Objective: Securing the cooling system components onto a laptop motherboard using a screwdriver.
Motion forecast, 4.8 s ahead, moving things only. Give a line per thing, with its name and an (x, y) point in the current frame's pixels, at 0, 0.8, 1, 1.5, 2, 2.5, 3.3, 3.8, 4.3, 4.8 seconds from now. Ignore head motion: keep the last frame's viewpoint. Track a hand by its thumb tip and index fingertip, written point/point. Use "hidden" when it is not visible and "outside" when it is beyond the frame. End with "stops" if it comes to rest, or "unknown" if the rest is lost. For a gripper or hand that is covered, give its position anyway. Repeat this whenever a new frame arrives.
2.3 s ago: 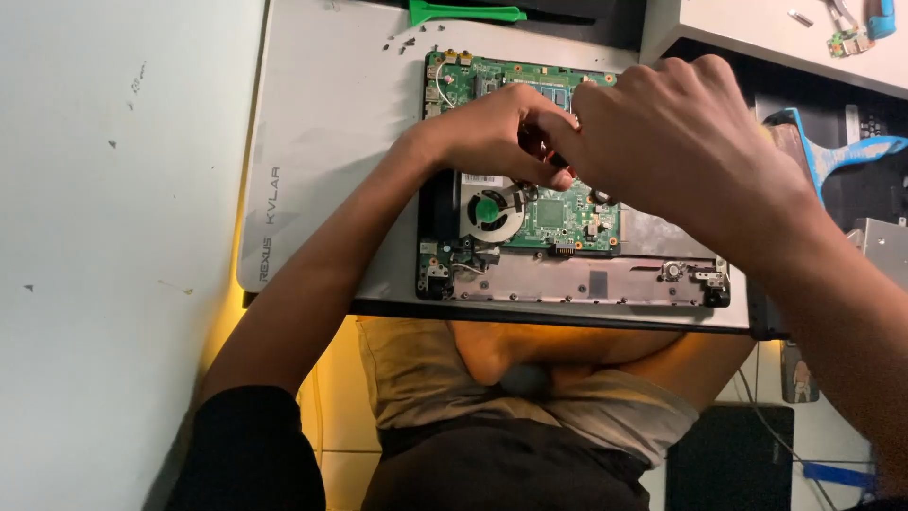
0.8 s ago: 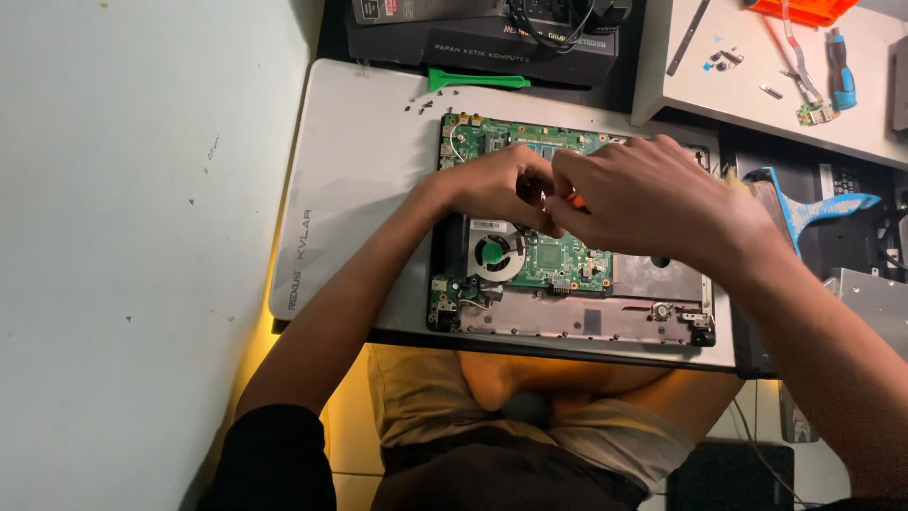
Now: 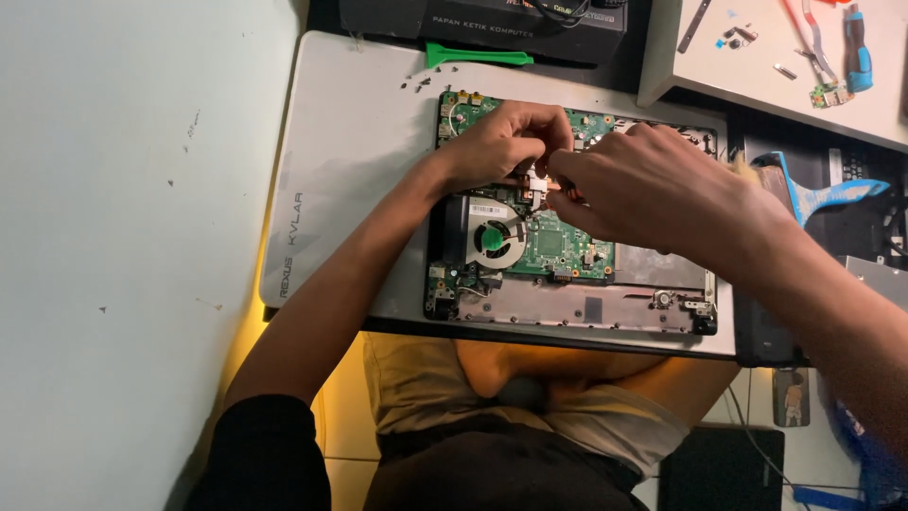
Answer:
orange and black screwdriver: (570, 192) (567, 196) (560, 195) (557, 180) (552, 193) (561, 194) (560, 195) (559, 199) (573, 190) (586, 181)
right hand: (554, 200)/(584, 183) (547, 212)/(594, 197) (557, 207)/(585, 195) (544, 182)/(582, 182) (599, 190)/(574, 178) (572, 197)/(582, 197) (582, 187)/(563, 175) (553, 204)/(605, 205) (578, 204)/(578, 212) (575, 201)/(575, 177)

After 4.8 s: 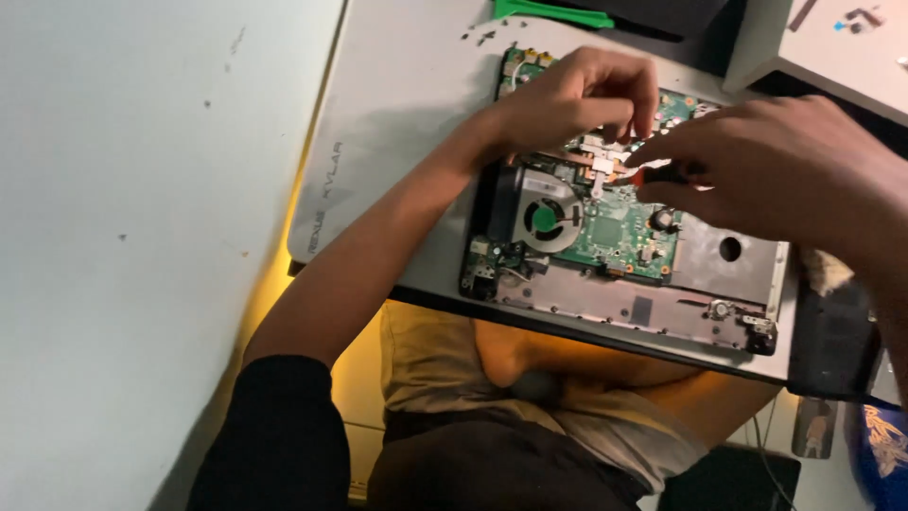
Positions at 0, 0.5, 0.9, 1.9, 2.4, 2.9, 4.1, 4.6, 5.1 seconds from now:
orange and black screwdriver: (661, 175) (693, 85) (694, 104) (709, 104) (705, 102) (706, 107) (706, 114) (694, 115) (688, 115)
left hand: (631, 121)/(645, 133) (463, 6)/(461, 19) (463, 24)/(465, 33) outside (438, 38)/(452, 50) (450, 42)/(441, 38) (515, 24)/(527, 21) (531, 9)/(518, 21) (604, 74)/(599, 81)
right hand: (647, 196)/(648, 170) (683, 89)/(680, 71) (679, 109)/(676, 87) (697, 110)/(695, 85) (692, 111)/(692, 89) (692, 114)/(692, 91) (694, 122)/(688, 97) (677, 127)/(675, 100) (668, 127)/(681, 99)

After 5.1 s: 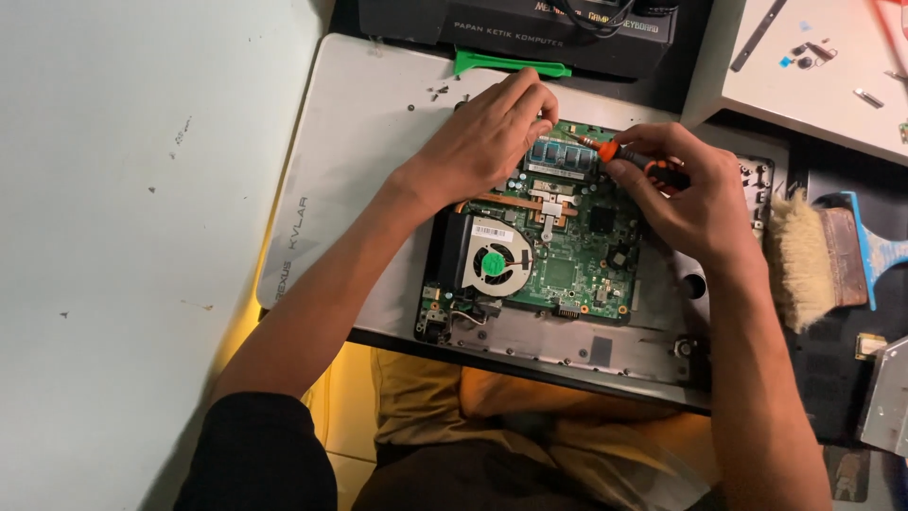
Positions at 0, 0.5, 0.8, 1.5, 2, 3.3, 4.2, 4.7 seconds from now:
orange and black screwdriver: (630, 156) (620, 162) (613, 167) (646, 174) (629, 193) (572, 223) (543, 213) (537, 172)
small dark screw: (542, 118) (554, 138) (553, 142) (562, 151) (549, 184) hidden hidden hidden
left hand: (545, 121)/(540, 128) (549, 131)/(545, 137) (547, 137)/(543, 136) (559, 145)/(549, 143) (546, 178)/(538, 179) (538, 231)/(524, 236) (515, 223)/(524, 238) (494, 183)/(499, 211)
right hand: (612, 168)/(623, 141) (602, 173)/(609, 147) (590, 175)/(601, 158) (615, 175)/(654, 159) (599, 204)/(627, 188) (552, 236)/(564, 211) (536, 222)/(549, 207) (509, 181)/(530, 168)

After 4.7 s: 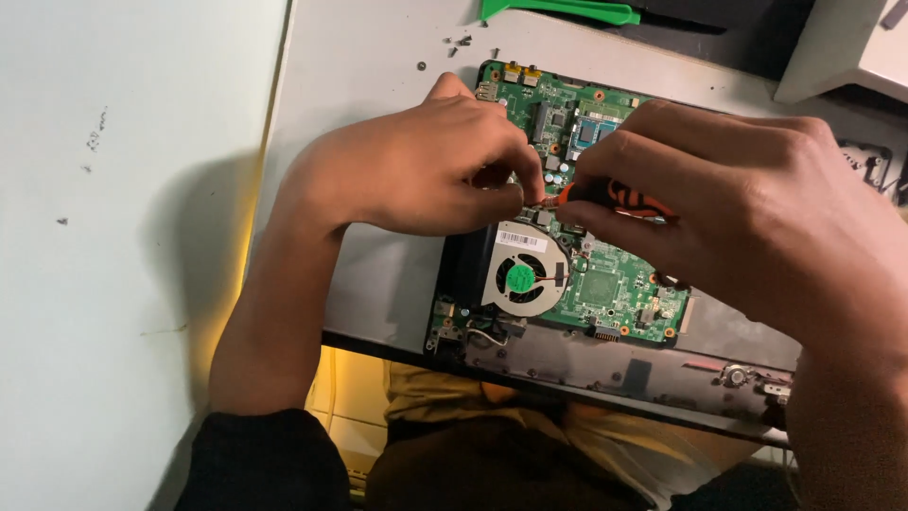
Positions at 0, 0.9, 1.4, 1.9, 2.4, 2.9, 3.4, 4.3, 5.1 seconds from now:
orange and black screwdriver: (596, 194) (650, 216) (627, 223) (610, 226) (607, 232) (622, 233) (606, 264) (515, 310) (489, 358)
left hand: (531, 193)/(534, 220) (552, 239)/(558, 256) (573, 249)/(547, 264) (563, 238)/(550, 258) (571, 242)/(555, 256) (571, 240)/(558, 261) (556, 264)/(537, 284) (481, 334)/(481, 322) (461, 313)/(453, 314)
right hand: (557, 205)/(586, 187) (595, 238)/(625, 213) (582, 231)/(610, 215) (577, 234)/(612, 214) (586, 239)/(613, 219) (571, 238)/(606, 229) (558, 279)/(585, 261) (522, 332)/(546, 317) (485, 381)/(506, 407)

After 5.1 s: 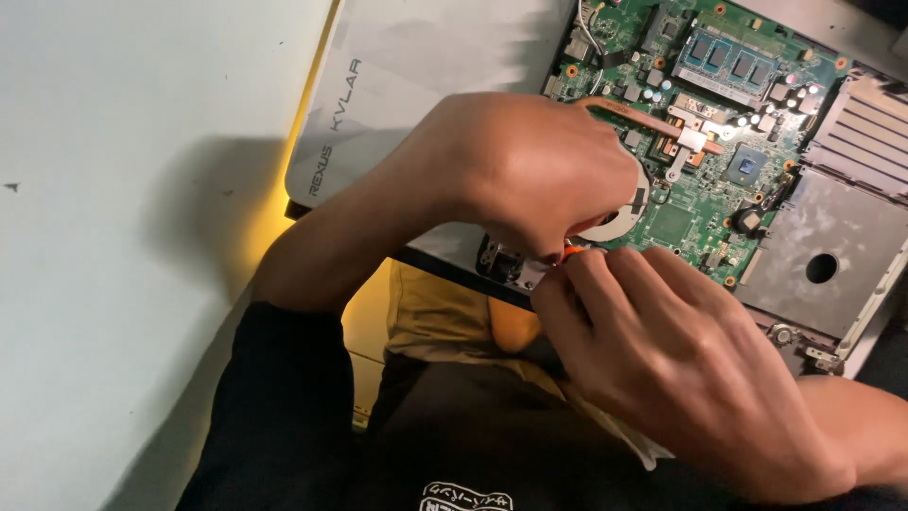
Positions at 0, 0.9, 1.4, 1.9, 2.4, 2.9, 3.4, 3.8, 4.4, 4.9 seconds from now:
orange and black screwdriver: (573, 254) (602, 236) (601, 228) (588, 228) (595, 220) (598, 227) (592, 218) (602, 222) (611, 212) (618, 218)
left hand: (535, 215)/(542, 203) (623, 145)/(646, 146) unknown
right hand: (567, 276)/(583, 307) (589, 246)/(639, 231) (608, 246)/(617, 200) (570, 245)/(629, 236) (567, 230)/(645, 195) (564, 221)/(685, 232) (571, 225)/(645, 207) (590, 233)/(661, 203) (562, 209)/(681, 215) (578, 229)/(663, 185)

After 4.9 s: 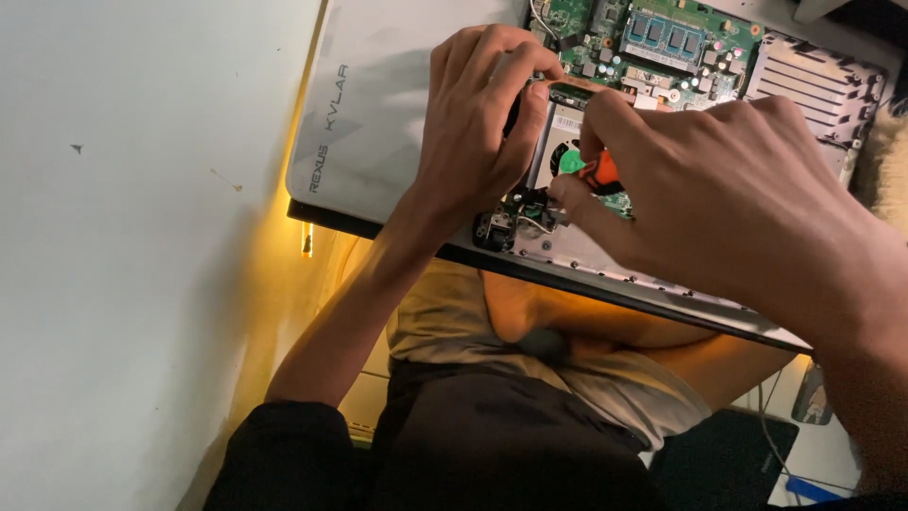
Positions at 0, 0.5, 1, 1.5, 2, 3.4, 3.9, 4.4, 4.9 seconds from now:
orange and black screwdriver: (593, 172) (602, 177) (577, 179) (586, 173) (668, 133) (756, 8) (757, 16) outside (730, 18)
small dark screw: hidden hidden hidden hidden hidden hidden hidden outside (626, 9)
left hand: (537, 87)/(553, 80) (535, 86)/(552, 83) (534, 92)/(550, 90) (538, 93)/(553, 96) (578, 143)/(589, 138) outside outside outside (619, 8)/(611, 8)
right hand: (560, 186)/(627, 138) (578, 162)/(606, 119) (566, 201)/(563, 152) (559, 193)/(599, 137) (623, 135)/(677, 101) outside (779, 2)/(792, 1) outside (744, 24)/outside

